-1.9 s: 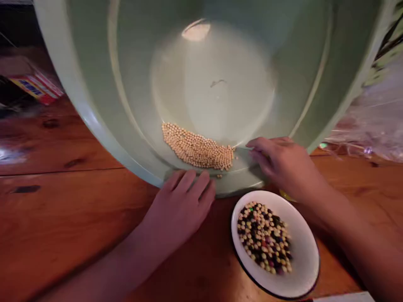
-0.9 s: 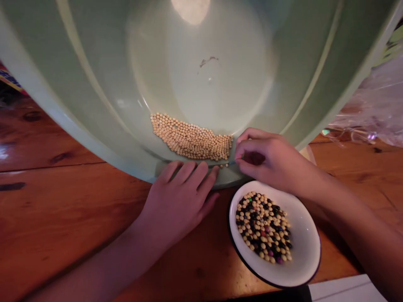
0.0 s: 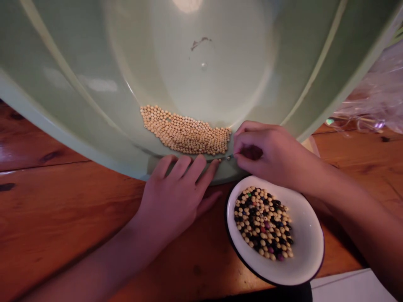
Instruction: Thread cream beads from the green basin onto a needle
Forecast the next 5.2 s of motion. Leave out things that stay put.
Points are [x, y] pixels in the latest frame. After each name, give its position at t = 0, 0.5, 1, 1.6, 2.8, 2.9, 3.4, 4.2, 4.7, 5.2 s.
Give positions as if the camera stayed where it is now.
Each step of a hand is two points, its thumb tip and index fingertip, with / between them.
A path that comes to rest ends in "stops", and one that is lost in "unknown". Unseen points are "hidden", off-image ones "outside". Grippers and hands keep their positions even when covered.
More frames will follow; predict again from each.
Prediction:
right hand: [241, 156]/[240, 162] [245, 157]/[244, 161] [240, 157]/[236, 162] [241, 156]/[237, 162] [240, 156]/[234, 160] [240, 156]/[234, 160] [238, 157]/[234, 163] [235, 157]/[230, 162] [233, 155]/[229, 159] [233, 153]/[230, 158]

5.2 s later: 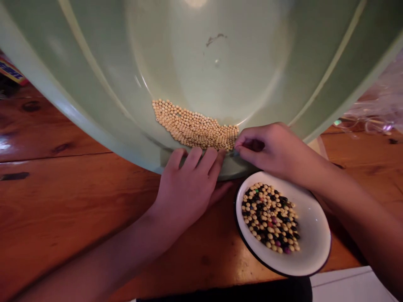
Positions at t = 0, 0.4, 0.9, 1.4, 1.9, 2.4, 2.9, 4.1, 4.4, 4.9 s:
large green plastic basin: [213, 60] [216, 60] [216, 60] [215, 60] [214, 48] outside outside [215, 29] [210, 35] [208, 80]
thin metal needle: [233, 150] [234, 150] [234, 149] [233, 150] [245, 120] [242, 129] [243, 132] [242, 135] [242, 132] [236, 133]
left hand: [223, 178]/[224, 153] [224, 180]/[223, 153] [223, 180]/[221, 154] [225, 179]/[220, 154] [226, 180]/[216, 152] [239, 174]/[222, 142] [237, 179]/[221, 153] [232, 181]/[220, 161] [229, 179]/[222, 159] [224, 173]/[229, 152]
right hand: [241, 150]/[238, 154] [243, 152]/[238, 156] [242, 149]/[237, 154] [241, 152]/[237, 157] [252, 121]/[250, 129] [241, 130]/[244, 139] [240, 135]/[243, 142] [244, 137]/[243, 144] [246, 137]/[245, 142] [243, 135]/[242, 139]

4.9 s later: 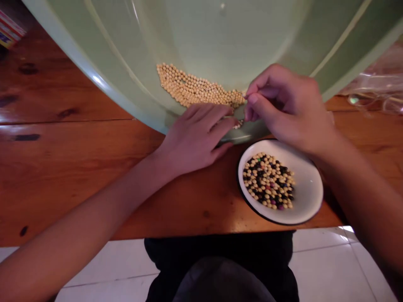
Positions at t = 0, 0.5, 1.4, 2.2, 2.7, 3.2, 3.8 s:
large green plastic basin: [220, 29] [221, 46] [225, 16] [237, 12] outside outside outside
thin metal needle: [245, 96] [244, 102] [245, 100] [240, 67] hidden hidden hidden
left hand: [228, 142]/[235, 123] [231, 143]/[229, 126] [231, 143]/[227, 126] [226, 141]/[232, 123] unknown
right hand: [252, 99]/[250, 103] [246, 103]/[249, 107] [244, 106]/[251, 110] [232, 80]/[250, 83] unknown

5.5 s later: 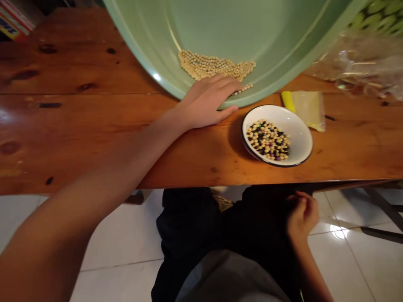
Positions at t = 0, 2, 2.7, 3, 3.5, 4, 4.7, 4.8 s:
large green plastic basin: [230, 29] outside outside outside outside outside outside outside
left hand: [237, 109]/[243, 91] [232, 109]/[255, 80] [234, 109]/[239, 89] [237, 108]/[234, 78] [238, 114]/[226, 74] [218, 105]/[225, 71] [227, 108]/[222, 84] [227, 108]/[221, 85]
right hand: [303, 196]/[297, 192] [307, 238]/[303, 239] [269, 44]/[256, 51] [258, 73]/[249, 75] [259, 79]/[253, 81] [270, 85]/[260, 83] [266, 84]/[262, 83] [266, 82]/[262, 81]

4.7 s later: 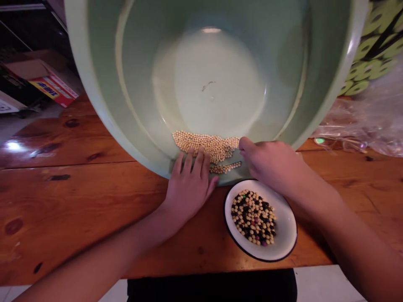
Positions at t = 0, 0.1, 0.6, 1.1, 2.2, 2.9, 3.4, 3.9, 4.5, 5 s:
large green plastic basin: [212, 77] [215, 76] [216, 82] [215, 92] [216, 94] [213, 89] [216, 87] [210, 80] [194, 84] [209, 83]
left hand: [214, 177]/[208, 154] [214, 177]/[208, 154] [212, 179]/[222, 171] [218, 184]/[226, 172] [218, 184]/[225, 171] [220, 183]/[226, 166] [220, 182]/[221, 163] [218, 181]/[219, 165] [216, 181]/[223, 164] [220, 184]/[225, 168]
right hand: [246, 156]/[244, 153] [246, 155]/[243, 151] [239, 163]/[234, 167] [240, 166]/[236, 171] [240, 166]/[235, 171] [237, 165]/[227, 169] [240, 162]/[228, 155] [257, 148]/[256, 150] [264, 196]/[272, 208] [253, 159]/[246, 157]

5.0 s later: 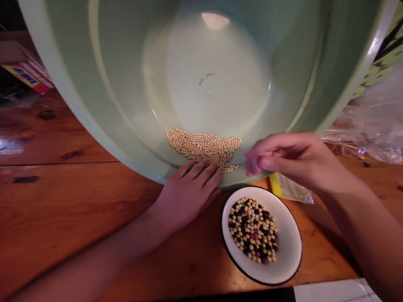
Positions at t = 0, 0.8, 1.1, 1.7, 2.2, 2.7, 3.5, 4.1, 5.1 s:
large green plastic basin: [208, 75] [215, 87] [215, 88] [215, 89] [215, 89] [213, 89] [216, 87] [213, 71] [204, 69]
right hand: [256, 165]/[249, 162] [248, 164]/[245, 167] [248, 163]/[245, 166] [248, 164]/[246, 168] [247, 164]/[245, 168] [251, 167]/[242, 171] [251, 162]/[231, 155] [267, 147]/[260, 142] [267, 178]/[264, 195]

